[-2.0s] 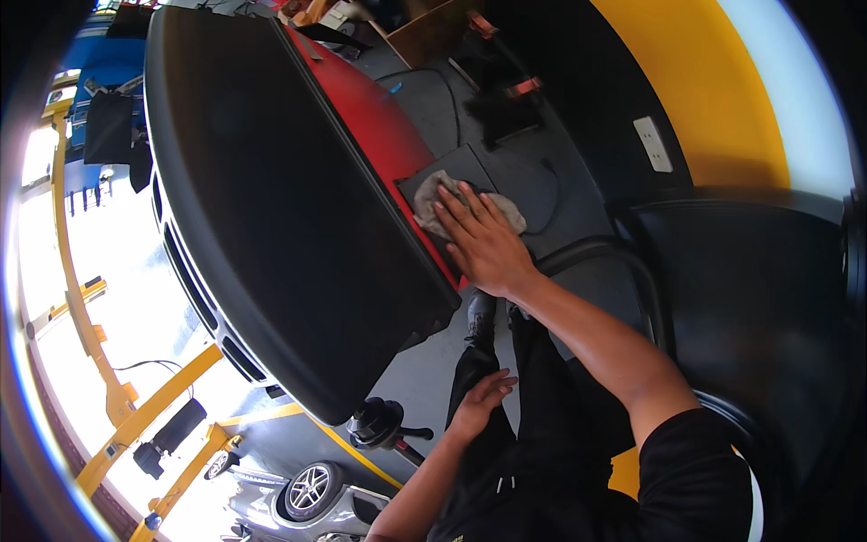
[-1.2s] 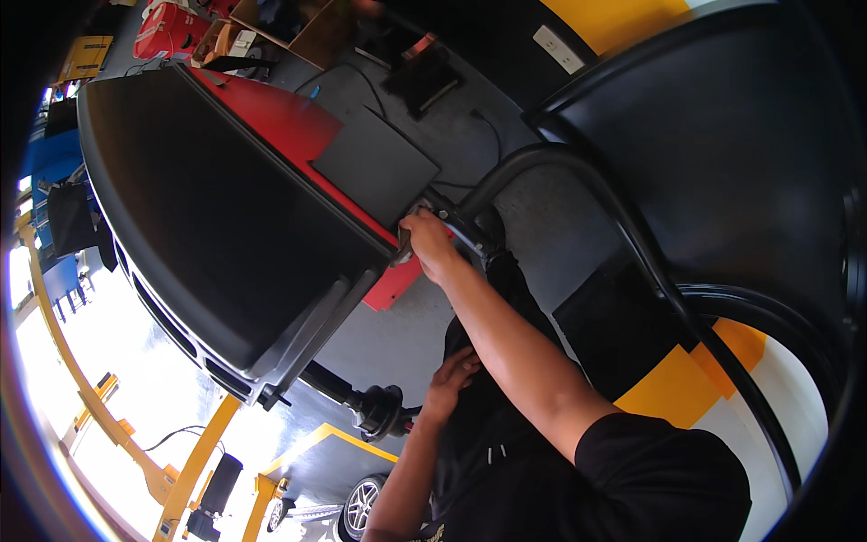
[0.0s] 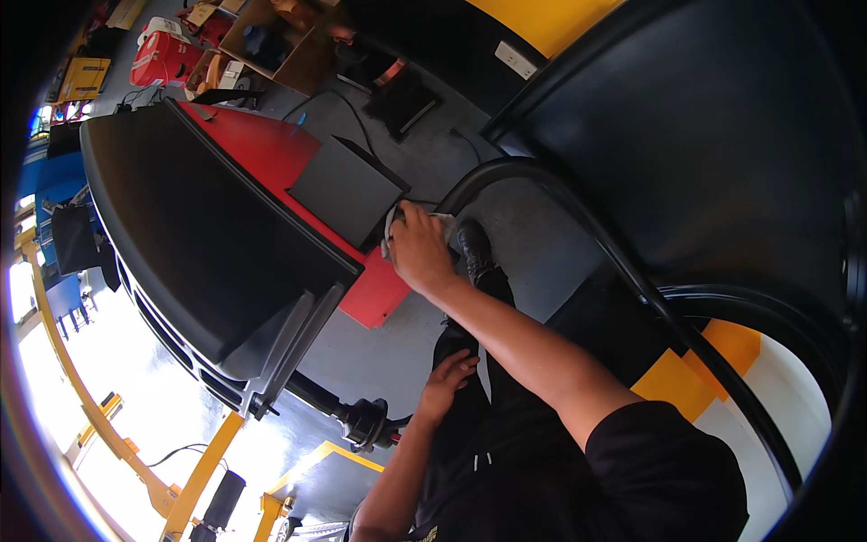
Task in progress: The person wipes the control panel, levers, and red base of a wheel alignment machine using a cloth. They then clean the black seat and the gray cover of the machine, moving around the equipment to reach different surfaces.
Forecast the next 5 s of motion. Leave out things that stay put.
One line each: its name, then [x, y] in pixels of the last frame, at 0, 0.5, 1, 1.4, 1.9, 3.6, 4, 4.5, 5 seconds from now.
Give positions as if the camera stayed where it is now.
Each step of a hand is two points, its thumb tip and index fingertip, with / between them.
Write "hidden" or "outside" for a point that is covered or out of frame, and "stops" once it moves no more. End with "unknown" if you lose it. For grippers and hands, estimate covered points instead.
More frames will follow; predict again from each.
gray and dark cleaning cloth: [406, 225] [426, 219] [450, 265] [440, 209] [456, 195] [616, 267] [548, 243] [508, 244] [601, 266]
left hand: [465, 365]/[467, 353] [449, 371]/[452, 357] [453, 376]/[456, 362] outside outside [497, 467]/[527, 437] [509, 388]/[517, 360] [503, 221]/[502, 215] [623, 288]/[613, 268]
right hand: [393, 236]/[396, 220] [399, 234]/[397, 216] [467, 275]/[457, 265] [438, 220]/[431, 203] [462, 196]/[447, 188] [617, 267]/[622, 264] [552, 227]/[562, 214] [564, 330]/[563, 311] [550, 366]/[546, 355]

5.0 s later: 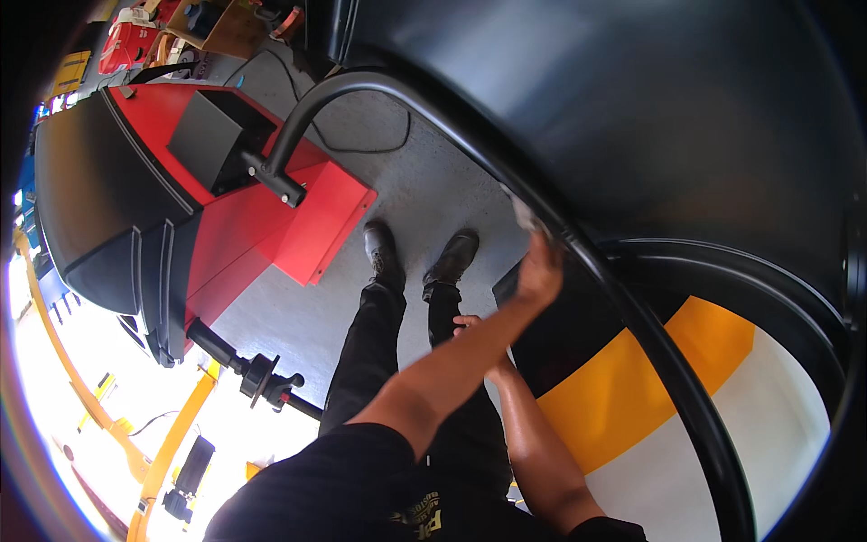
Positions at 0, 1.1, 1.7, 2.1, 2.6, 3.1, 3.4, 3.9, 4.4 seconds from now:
gray and dark cleaning cloth: [526, 213] [347, 60] [378, 36] hidden hidden hidden outside hidden [558, 25]
left hand: [556, 244]/[542, 216] [364, 72]/[349, 64] [375, 20]/[370, 12] unknown
right hand: [457, 334]/[455, 320] [438, 333]/[437, 330] [448, 345]/[445, 342] [512, 379]/[510, 370] [548, 379]/[538, 362] [545, 397]/[544, 380] [500, 419]/[494, 408] [537, 409]/[534, 399] [512, 415]/[507, 405]

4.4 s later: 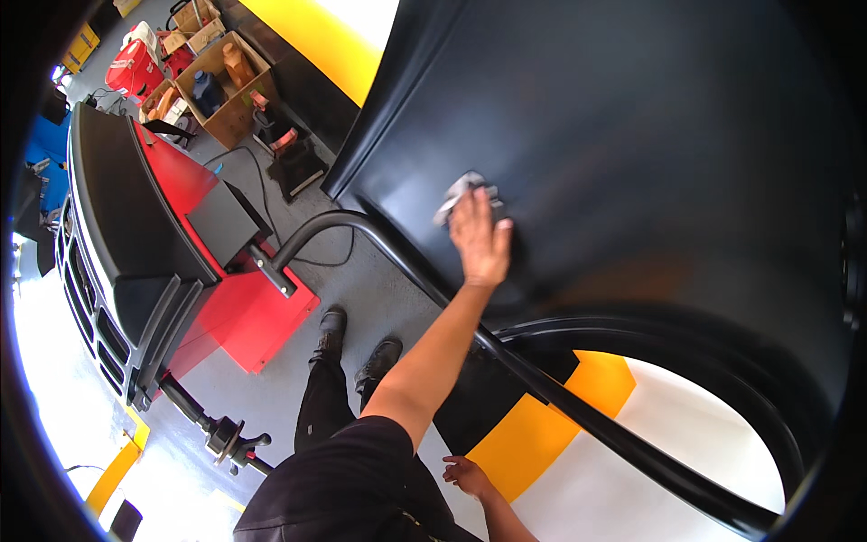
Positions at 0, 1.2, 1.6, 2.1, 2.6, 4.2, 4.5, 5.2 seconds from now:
gray and dark cleaning cloth: [467, 199] [570, 196] [809, 215] [463, 286] [428, 255] hidden [697, 312] hidden
left hand: [506, 222]/[477, 190] [647, 217]/[576, 182] [805, 342]/[835, 311] [478, 277]/[456, 269] [434, 256]/[425, 255] unknown
right hand: [449, 468]/[443, 462] [455, 458]/[450, 452] [431, 447]/[424, 440] [433, 453]/[428, 447] [432, 461]/[427, 456] unknown

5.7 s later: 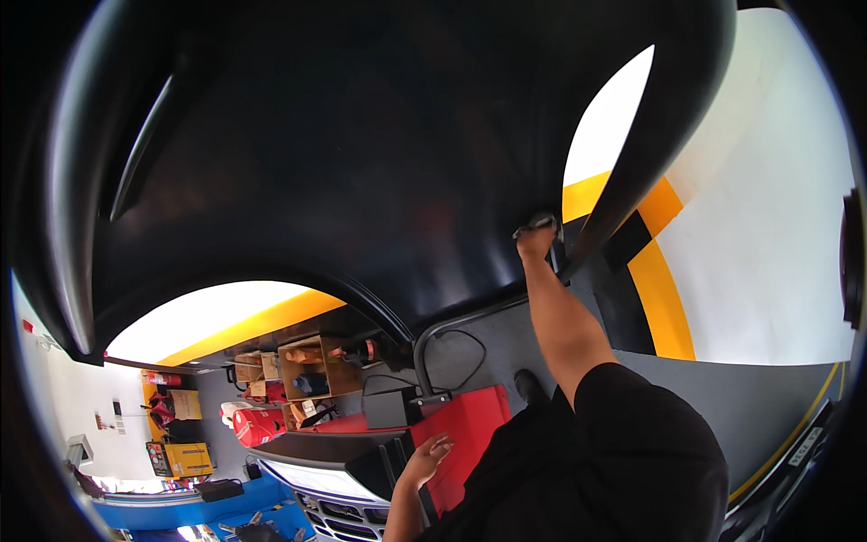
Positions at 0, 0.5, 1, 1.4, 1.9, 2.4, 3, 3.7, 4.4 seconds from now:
gray and dark cleaning cloth: [538, 226] [507, 343] [574, 118] [562, 212] [579, 274] [570, 278] [636, 125] [603, 124] [576, 254]
left hand: [449, 445]/[448, 435] [490, 431]/[492, 422] [561, 438]/[560, 431] [564, 453]/[565, 446] [555, 452]/[556, 445] [549, 461]/[549, 455] [522, 429]/[520, 423] [445, 449]/[446, 444] [441, 423]/[443, 419]
right hand: [532, 225]/[545, 219] [524, 344]/[515, 330] [589, 146]/[577, 123] [562, 229]/[552, 216] [584, 277]/[578, 263] [579, 263]/[573, 269] [618, 107]/[609, 100] [555, 167]/[614, 116] [557, 259]/[580, 235]

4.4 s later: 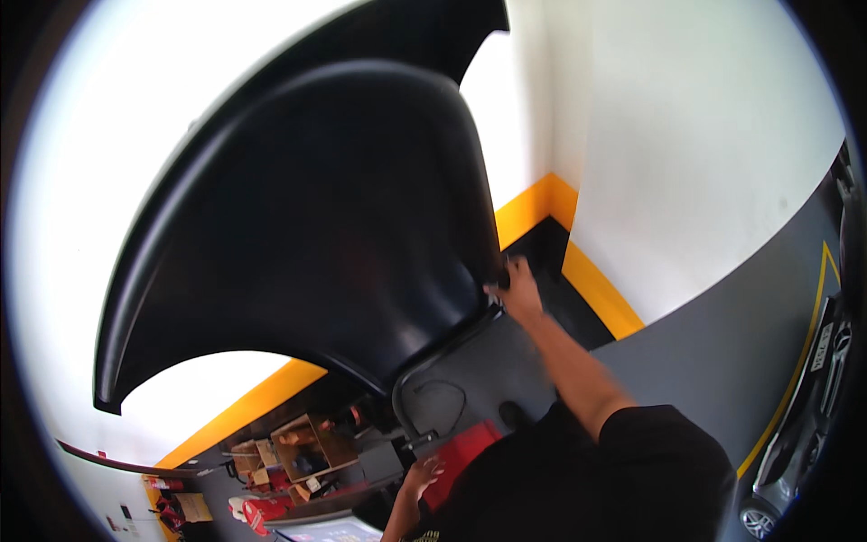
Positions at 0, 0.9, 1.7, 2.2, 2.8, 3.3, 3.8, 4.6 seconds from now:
gray and dark cleaning cloth: [501, 280] [503, 300] [479, 161] [436, 141] [405, 78] [281, 158] [210, 281] [219, 191]
left hand: [435, 459]/[437, 457] [428, 497]/[430, 494] [459, 338]/[462, 315] [507, 214]/[488, 173] [315, 73]/[331, 80] [173, 221]/[221, 152] [140, 327]/[166, 287] [205, 194]/[177, 268]
right hand: [487, 289]/[501, 264] [490, 303]/[507, 294] [446, 184]/[499, 124] [570, 106]/[493, 94] [538, 245]/[523, 239] [532, 330]/[521, 322] [539, 365]/[519, 354] [550, 366]/[528, 356]

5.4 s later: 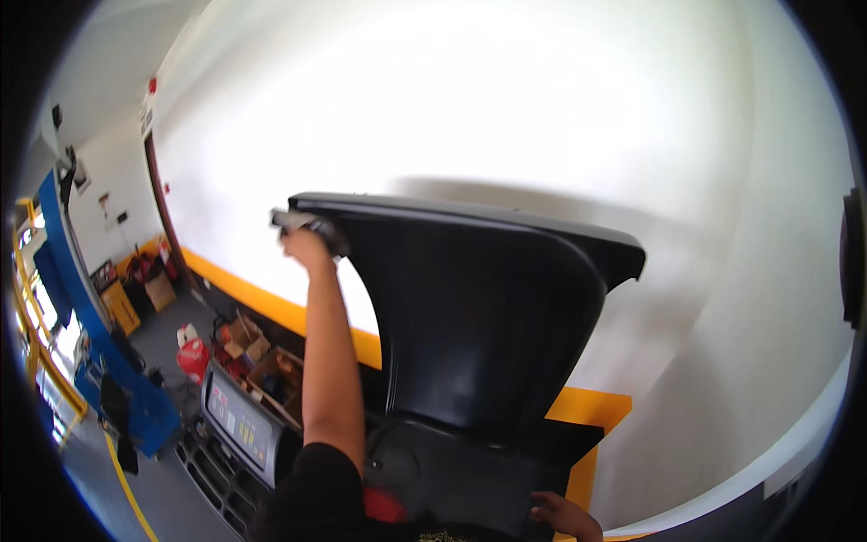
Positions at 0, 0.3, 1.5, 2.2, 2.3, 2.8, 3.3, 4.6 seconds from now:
gray and dark cleaning cloth: [312, 230] [295, 164] [611, 222] outside hidden hidden [140, 520] hidden
black wheel guard hood with tubular frame: [474, 312] [474, 312] [453, 291] [312, 481] [284, 522] outside outside outside
left hand: [287, 217]/[291, 217] [295, 167]/[288, 169] [677, 260]/[672, 253] unknown
right hand: [537, 511]/[537, 498] [532, 524]/[532, 512] outside outside outside outside outside outside

